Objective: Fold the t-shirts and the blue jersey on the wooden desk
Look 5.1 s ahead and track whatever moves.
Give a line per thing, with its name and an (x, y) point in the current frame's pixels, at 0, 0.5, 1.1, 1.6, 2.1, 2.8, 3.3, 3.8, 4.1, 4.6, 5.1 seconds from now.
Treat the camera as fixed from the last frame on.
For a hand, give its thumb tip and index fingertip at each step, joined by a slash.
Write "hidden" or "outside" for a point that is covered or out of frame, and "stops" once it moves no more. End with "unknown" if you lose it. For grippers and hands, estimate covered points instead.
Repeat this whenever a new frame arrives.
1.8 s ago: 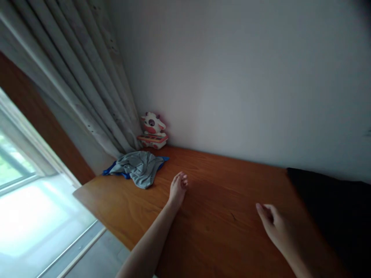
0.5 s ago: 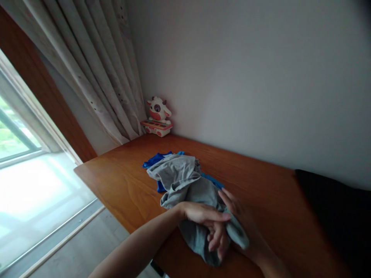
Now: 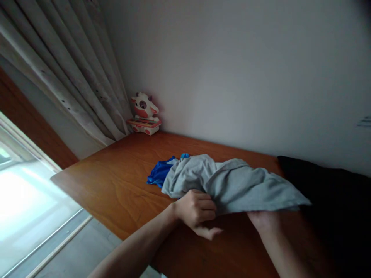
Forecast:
gray t-shirt: (232, 185) (336, 150) outside (272, 154) (237, 185) (230, 185) (238, 182) (239, 183) (233, 186) (235, 184) (224, 184)
blue jersey: (161, 172) (252, 203) (203, 174) (138, 166) (142, 165) stops
left hand: (222, 234)/(205, 225) (220, 205)/(219, 200) (199, 179)/(201, 172) (165, 162)/(163, 157) (210, 178)/(205, 164) (202, 167)/(197, 165) (216, 182)/(206, 162) (182, 153)/(181, 153) (192, 164)/(190, 158) (211, 181)/(212, 181) (198, 164)/(199, 163)

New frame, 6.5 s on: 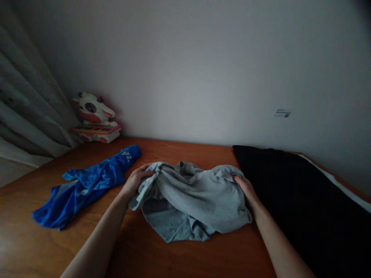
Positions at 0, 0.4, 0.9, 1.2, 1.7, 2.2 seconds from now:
gray t-shirt: (194, 199) (195, 200) (194, 214) (195, 212) (193, 199) (191, 207)
left hand: (155, 172)/(158, 166) (159, 174)/(153, 168) (146, 166)/(147, 170) (170, 175)/(165, 170) (156, 150)/(158, 152) (158, 170)/(152, 171)
right hand: (230, 175)/(227, 176) (236, 177)/(236, 167) (229, 190)/(226, 182) (208, 179)/(210, 170) (224, 154)/(224, 154) (231, 177)/(230, 177)

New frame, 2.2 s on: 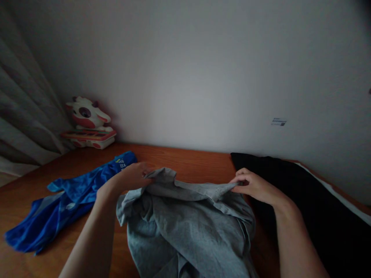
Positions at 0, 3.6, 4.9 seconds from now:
gray t-shirt: (188, 224) (188, 188) (196, 187)
left hand: (154, 181)/(147, 182) (161, 180)/(151, 172) (174, 224)/(177, 215)
right hand: (230, 189)/(229, 188) (232, 180)/(235, 179) (230, 208)/(222, 191)

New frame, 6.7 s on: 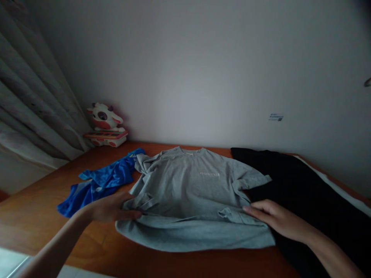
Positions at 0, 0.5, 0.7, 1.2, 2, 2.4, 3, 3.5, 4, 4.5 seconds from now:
gray t-shirt: (191, 198) (191, 207) (192, 206) (191, 201) (189, 202) (189, 198) (185, 200) (187, 197) (187, 195) (186, 197)
blue jersey: (101, 181) (101, 181) (101, 181) (98, 183) (88, 183) stops
left hand: (137, 214)/(138, 211) (162, 178)/(161, 171) (163, 178)/(158, 167) (145, 162)/(139, 159) (157, 165)/(157, 157) unknown
right hand: (243, 209)/(257, 224) (244, 179)/(256, 178) (247, 179)/(247, 176) (243, 172)/(244, 170) (225, 174)/(227, 168) (218, 172)/(222, 165) (218, 185)/(221, 175) (203, 164)/(206, 158) (208, 164)/(208, 164) (242, 251)/(231, 227)

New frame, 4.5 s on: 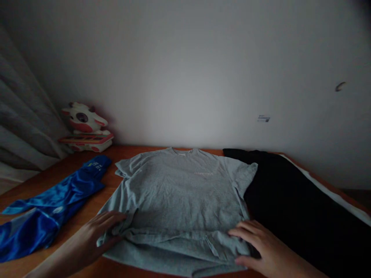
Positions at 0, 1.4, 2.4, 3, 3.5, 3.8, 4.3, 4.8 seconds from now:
gray t-shirt: (180, 207) (172, 204) (170, 203) (170, 198) (169, 193) (174, 194) (170, 201) (173, 202)
left hand: (114, 241)/(127, 216) (200, 179)/(202, 179) (211, 168)/(211, 171) (214, 158)/(211, 157) (213, 155)/(210, 155) unknown
right hand: (240, 262)/(228, 236) (245, 181)/(238, 178) (211, 201)/(213, 192) (231, 204)/(222, 191) (231, 197)/(228, 192) (230, 194)/(229, 193) (228, 192)/(227, 192) (231, 189)/(228, 195)

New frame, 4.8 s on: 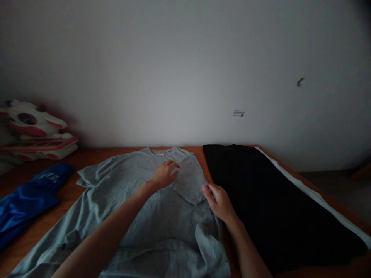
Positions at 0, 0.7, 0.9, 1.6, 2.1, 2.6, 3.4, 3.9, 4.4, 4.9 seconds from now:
gray t-shirt: (142, 210) (140, 205) (141, 207) (141, 210) (143, 209) (141, 214) (145, 220) (146, 215) (147, 214) (139, 212)
left hand: (180, 174)/(181, 170) (195, 216)/(201, 202) (196, 217)/(201, 204) (179, 189)/(177, 177) (179, 189)/(171, 176) (172, 183)/(169, 174) (110, 209)/(111, 196) (80, 188)/(78, 196) (65, 175)/(61, 181) (104, 177)/(105, 171)
right hand: (203, 188)/(202, 195) (191, 158)/(186, 155) (192, 157)/(190, 156) (194, 160)/(193, 156) (186, 163)/(188, 159) (174, 166)/(177, 160) (172, 184)/(179, 173) (159, 180)/(162, 176) (157, 182)/(158, 179) (157, 182)/(158, 179)

